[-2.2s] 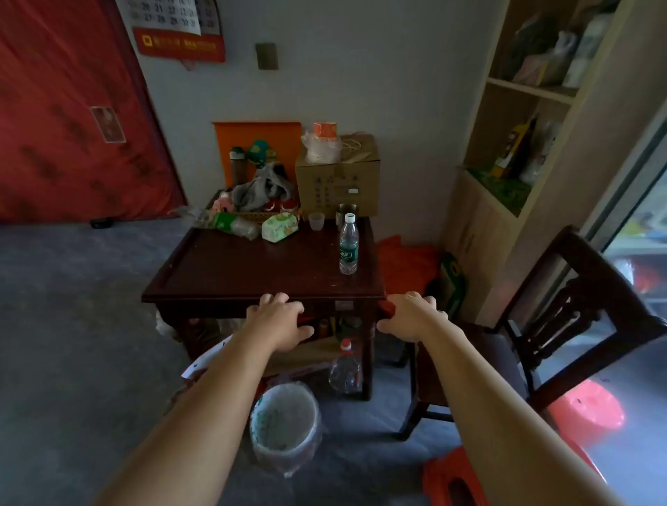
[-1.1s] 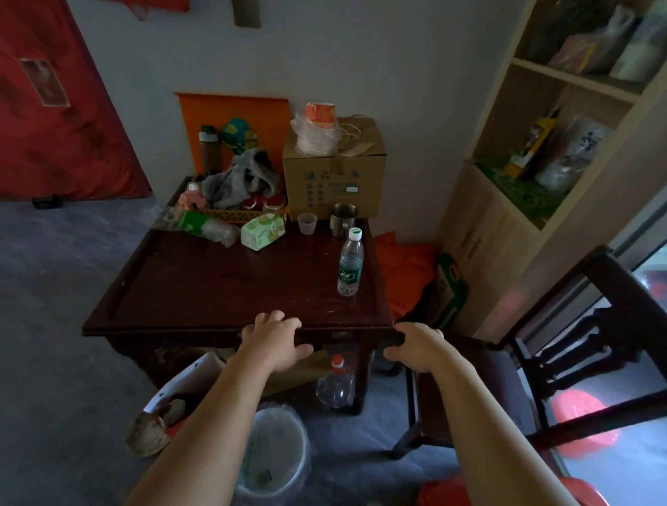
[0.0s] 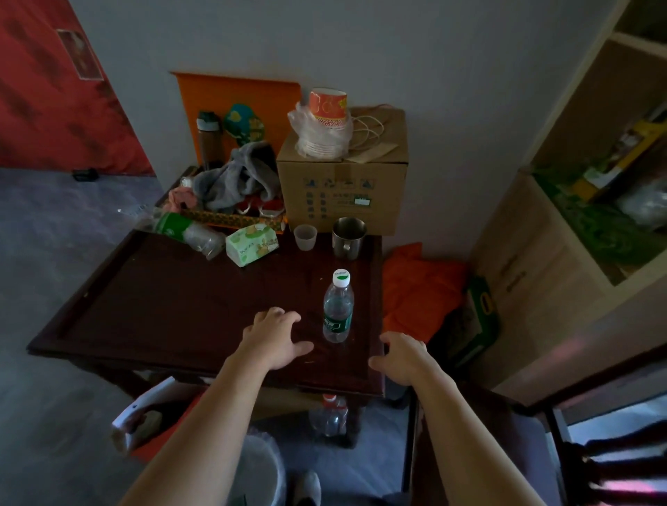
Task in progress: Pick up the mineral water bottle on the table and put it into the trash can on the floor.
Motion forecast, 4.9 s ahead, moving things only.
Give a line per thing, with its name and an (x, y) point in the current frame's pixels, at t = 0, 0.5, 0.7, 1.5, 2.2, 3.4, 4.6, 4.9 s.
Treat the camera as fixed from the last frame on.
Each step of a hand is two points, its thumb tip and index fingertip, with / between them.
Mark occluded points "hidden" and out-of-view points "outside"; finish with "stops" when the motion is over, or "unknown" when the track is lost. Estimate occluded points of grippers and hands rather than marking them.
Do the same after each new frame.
small clear water bottle with green label and white cap: (338, 309) (338, 309) (340, 307) (344, 298) (363, 331) (332, 423) outside outside
left hand: (313, 340)/(299, 313) (324, 325)/(311, 289) (327, 331)/(316, 293) (336, 329)/(336, 285) (359, 374)/(352, 315) (328, 485)/(324, 393) outside/(164, 453) outside/(122, 459)
right hand: (369, 357)/(381, 332) (337, 325)/(358, 301) (329, 324)/(350, 298) (332, 316)/(347, 289) (355, 358)/(368, 321) (314, 459)/(340, 409) outside/(188, 498) outside/(158, 501)

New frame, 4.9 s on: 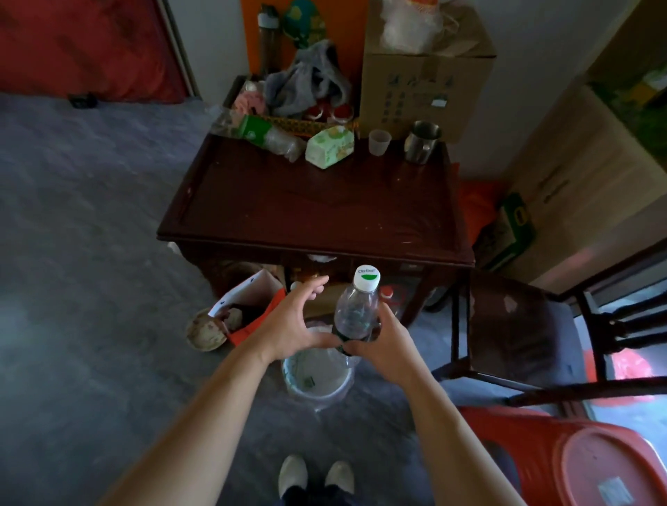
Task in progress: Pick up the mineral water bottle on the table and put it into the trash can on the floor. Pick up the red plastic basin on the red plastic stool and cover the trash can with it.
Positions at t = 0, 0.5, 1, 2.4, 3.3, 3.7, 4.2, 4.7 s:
small clear water bottle with green label and white cap: (355, 314) (341, 329) (327, 343) (320, 363) stops
left hand: (345, 343)/(329, 278) (317, 340)/(302, 289) (305, 346)/(298, 314) (304, 359)/(297, 339) (304, 364)/(298, 341) (294, 350)/(294, 311) (350, 358)/(368, 305) (527, 503)/(552, 445)
right hand: (340, 346)/(359, 308) (329, 352)/(346, 322) (316, 357)/(329, 339) (309, 376)/(326, 366) (322, 367)/(333, 352) (342, 382)/(353, 368) (425, 433)/(436, 420) outside

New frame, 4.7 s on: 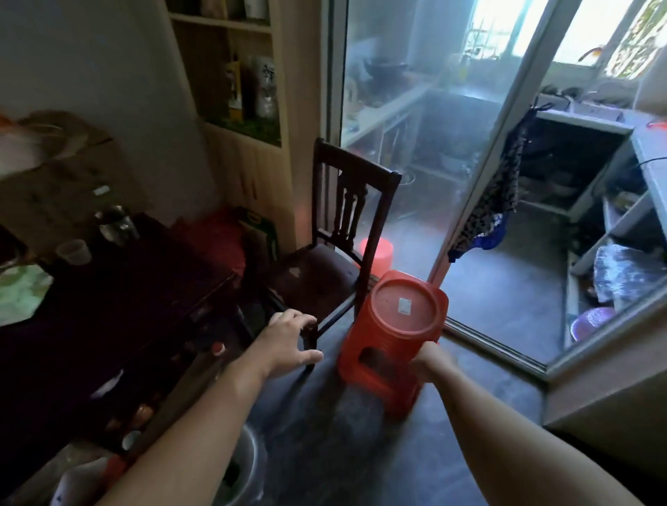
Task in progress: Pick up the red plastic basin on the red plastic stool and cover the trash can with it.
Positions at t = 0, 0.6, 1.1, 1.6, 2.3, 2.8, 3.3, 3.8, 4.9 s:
round red plastic basin with white sticker: (403, 306) (403, 306) (403, 306) (403, 306) (403, 306) (405, 313) (404, 304) (410, 293) (424, 290)
left hand: (323, 353)/(315, 317) (366, 310)/(358, 285) (377, 281)/(376, 262) (387, 275)/(388, 259) (387, 282)/(384, 271) (386, 287)/(383, 276) (388, 281)/(384, 270) (395, 277)/(389, 267) (390, 267)/(384, 263)
right hand: (416, 370)/(418, 374) (433, 326)/(447, 318) (424, 310)/(431, 313) (426, 314)/(435, 317) (412, 318)/(414, 327) (406, 335)/(414, 351) (407, 320)/(409, 337) (414, 307)/(412, 312) (449, 304)/(442, 305)

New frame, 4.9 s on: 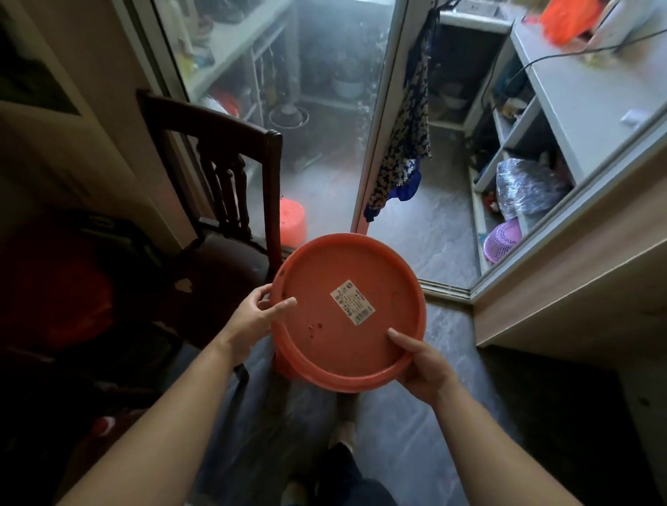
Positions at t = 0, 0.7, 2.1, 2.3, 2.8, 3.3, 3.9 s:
round red plastic basin with white sticker: (348, 311) (328, 383) outside outside outside outside outside
left hand: (293, 304)/(284, 292) (271, 437)/(237, 385) outside outside outside outside outside
right hand: (384, 335)/(375, 330) (379, 406)/(367, 381) outside outside outside outside outside

